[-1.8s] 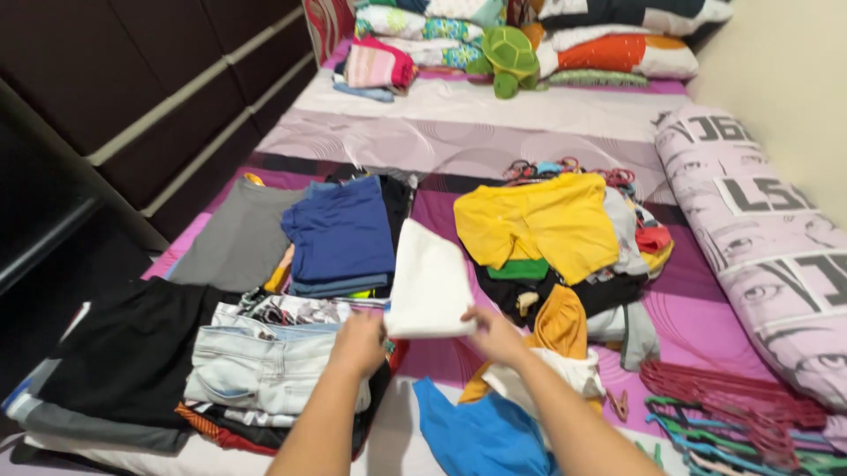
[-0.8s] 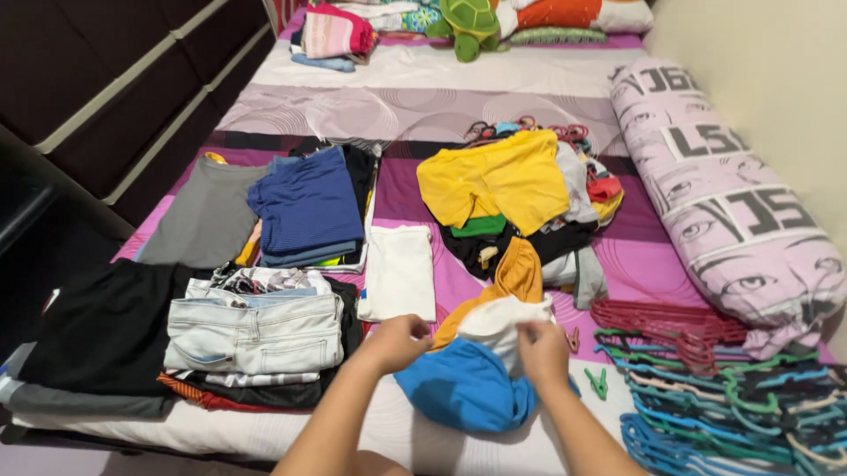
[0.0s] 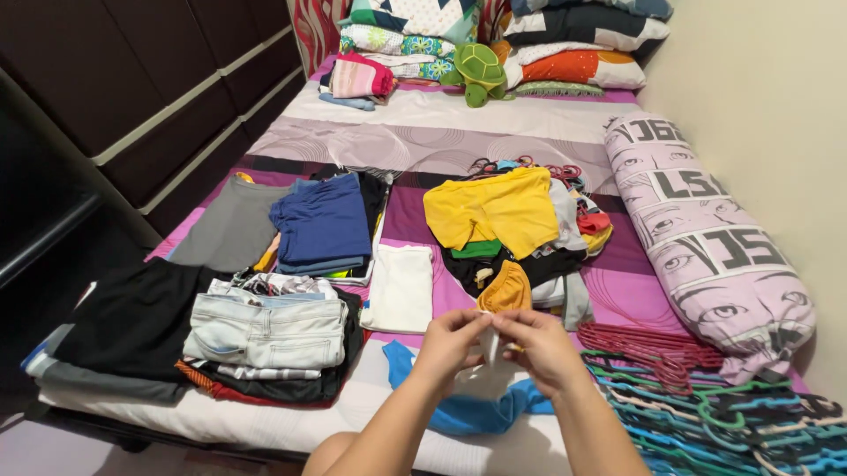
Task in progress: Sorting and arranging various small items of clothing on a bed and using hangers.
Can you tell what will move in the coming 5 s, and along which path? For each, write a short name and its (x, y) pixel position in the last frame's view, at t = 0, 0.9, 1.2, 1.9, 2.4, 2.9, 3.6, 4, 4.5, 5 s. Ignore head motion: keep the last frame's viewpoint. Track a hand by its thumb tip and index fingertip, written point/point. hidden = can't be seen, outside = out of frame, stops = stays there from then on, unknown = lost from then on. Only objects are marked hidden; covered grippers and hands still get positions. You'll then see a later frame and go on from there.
white sleeveless top: (487, 364) (486, 331) (586, 382) (498, 336) (495, 369) (498, 331) (459, 361) (460, 297) (485, 321) (510, 297)
left hand: (484, 316)/(488, 318) (458, 290)/(482, 287) (569, 315)/(595, 312) (363, 278)/(360, 259) (482, 327)/(505, 349) (377, 266)/(405, 258) (465, 258)/(505, 266) (529, 267)/(552, 284) (474, 311)/(482, 317) (423, 287)/(405, 238)
right hand: (501, 319)/(496, 322) (522, 312)/(515, 302) (495, 336)/(486, 318) (594, 261)/(557, 244) (510, 298)/(494, 239) (655, 233)/(626, 220) (490, 315)/(470, 304) (536, 288)/(558, 264) (527, 326)/(521, 304) (553, 282)/(545, 255)

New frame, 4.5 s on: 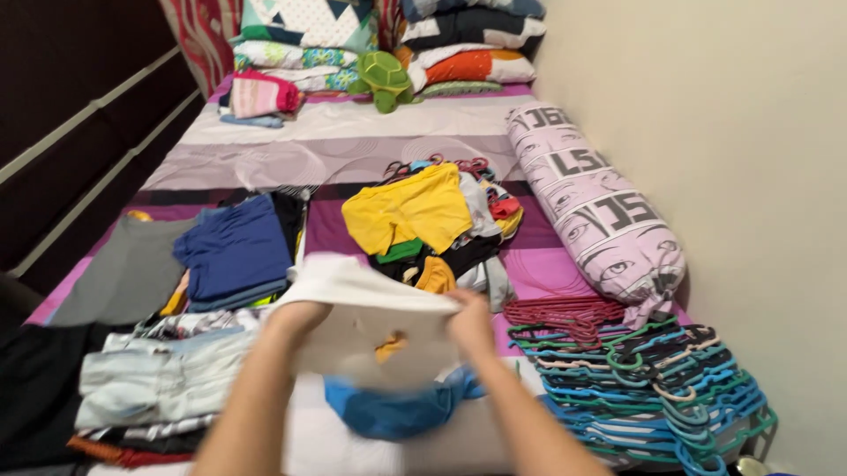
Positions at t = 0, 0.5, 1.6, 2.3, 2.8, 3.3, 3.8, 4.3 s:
white sleeveless top: (375, 317) (393, 292) (373, 302) (347, 326) (346, 310) (374, 218) (402, 292) (403, 221)
left hand: (386, 310)/(399, 314) (340, 296)/(315, 251) (270, 270)/(265, 263) (220, 296)/(210, 281) (211, 289)/(206, 278) (239, 167)/(248, 156) (290, 267)/(286, 272) (300, 280)/(312, 275)
right hand: (453, 314)/(445, 295) (461, 269)/(450, 245) (468, 257)/(470, 254) (461, 249)/(462, 243) (457, 231)/(447, 227) (492, 146)/(469, 135) (515, 270)/(517, 260) (515, 267)/(494, 252)

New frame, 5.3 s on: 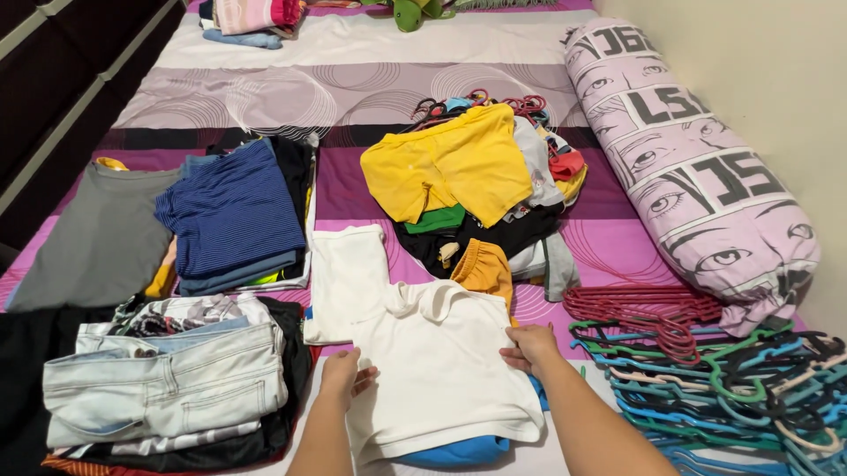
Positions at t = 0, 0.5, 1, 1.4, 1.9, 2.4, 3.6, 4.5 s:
white sleeveless top: (441, 370) (439, 347) (445, 319) (445, 363) (395, 366) (397, 357) (324, 320) (324, 320)
bright blue tank top: (457, 451) (457, 451) (457, 451) (457, 451) (457, 451) (457, 451) (440, 425) (424, 430)
left hand: (358, 351)/(353, 352) (327, 295)/(333, 300) (351, 354)/(349, 357) (363, 404)/(352, 397) (358, 391)/(372, 400) (369, 375)/(366, 392) (357, 380)/(350, 387) (457, 316)/(451, 305)
right hand: (508, 330)/(508, 332) (530, 281)/(537, 291) (551, 342)/(552, 347) (529, 383)/(535, 390) (406, 409)/(407, 386) (445, 379)/(451, 380) (467, 438)/(481, 394) (470, 346)/(460, 297)

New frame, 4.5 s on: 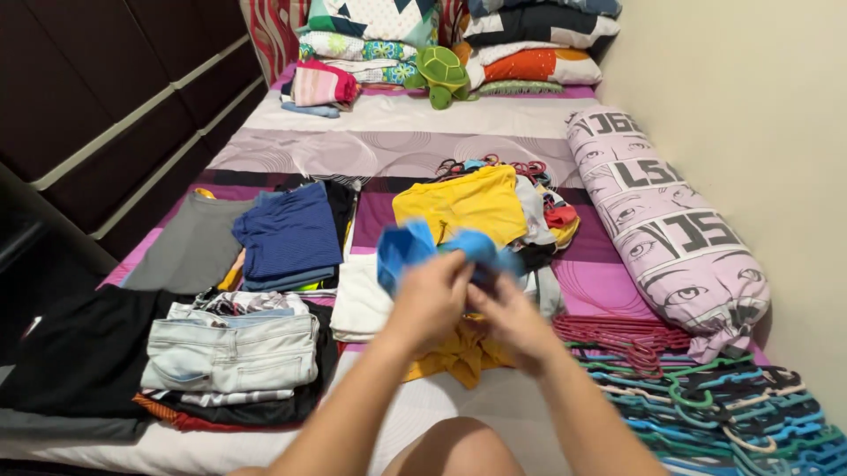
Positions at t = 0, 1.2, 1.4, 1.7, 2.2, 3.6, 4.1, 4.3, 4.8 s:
bright blue tank top: (443, 258) (442, 346) (424, 322) (453, 280) (428, 246) (439, 299) (434, 314) (416, 331) (408, 266)
left hand: (464, 265)/(461, 264) (407, 298)/(444, 301) (361, 273)/(422, 261) (321, 287)/(380, 254) (440, 277)/(423, 251) (337, 212)/(329, 224) (322, 199)/(322, 213) (396, 190)/(400, 193) (415, 205)/(421, 192)
right hand: (471, 291)/(467, 268) (467, 355)/(461, 355) (457, 344)/(442, 362) (552, 271)/(523, 246) (449, 311)/(466, 270) (528, 228)/(521, 195) (508, 196)/(502, 198) (469, 213)/(479, 208) (420, 298)/(423, 290)

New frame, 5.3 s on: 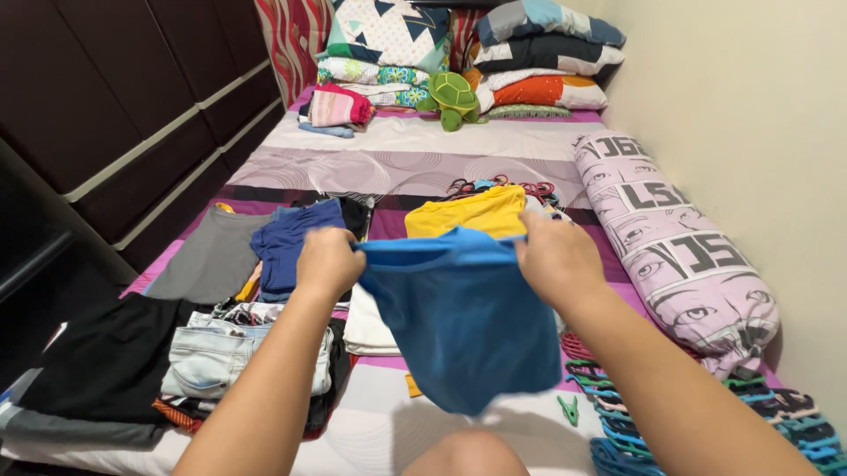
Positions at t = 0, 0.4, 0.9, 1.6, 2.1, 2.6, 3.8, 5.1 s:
bright blue tank top: (463, 317) (450, 269) (479, 272) (448, 285) (456, 287) (453, 276) (435, 285) (425, 264)
left hand: (359, 254)/(353, 240) (333, 213)/(366, 223) (359, 267)/(352, 236) (330, 239)/(341, 230) (332, 251)/(351, 240) (339, 246)/(356, 246) (327, 260)/(330, 243) (326, 249)/(329, 230)
right hand: (517, 241)/(524, 227) (549, 241)/(557, 241) (596, 209)/(585, 197) (576, 256)/(552, 243) (574, 246)/(560, 236) (569, 229)/(553, 221) (540, 272)/(535, 247) (536, 244)/(537, 234)

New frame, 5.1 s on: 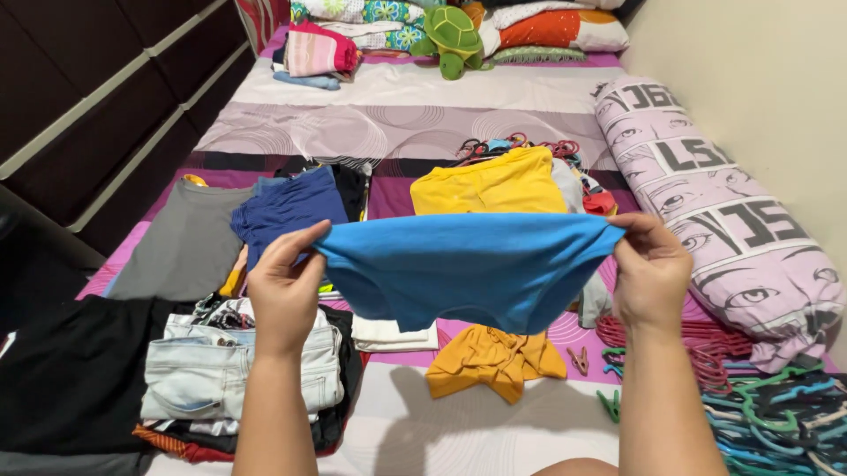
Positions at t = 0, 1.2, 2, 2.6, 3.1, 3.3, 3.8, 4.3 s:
bright blue tank top: (463, 267) (446, 276) (437, 304) (428, 311) (443, 333) (442, 351) (449, 347) (432, 345)
left hand: (322, 252)/(324, 225) (283, 259)/(297, 249) (282, 266)/(286, 254) (323, 289)/(322, 263) (268, 286)/(272, 244) (328, 292)/(329, 261) (440, 306)/(438, 289) (372, 331)/(377, 320)
right hand: (610, 232)/(615, 219) (603, 248)/(603, 241) (579, 254)/(581, 246) (557, 273)/(555, 265) (623, 267)/(623, 263) (565, 271)/(558, 268) (456, 300)/(444, 281) (483, 343)/(489, 338)

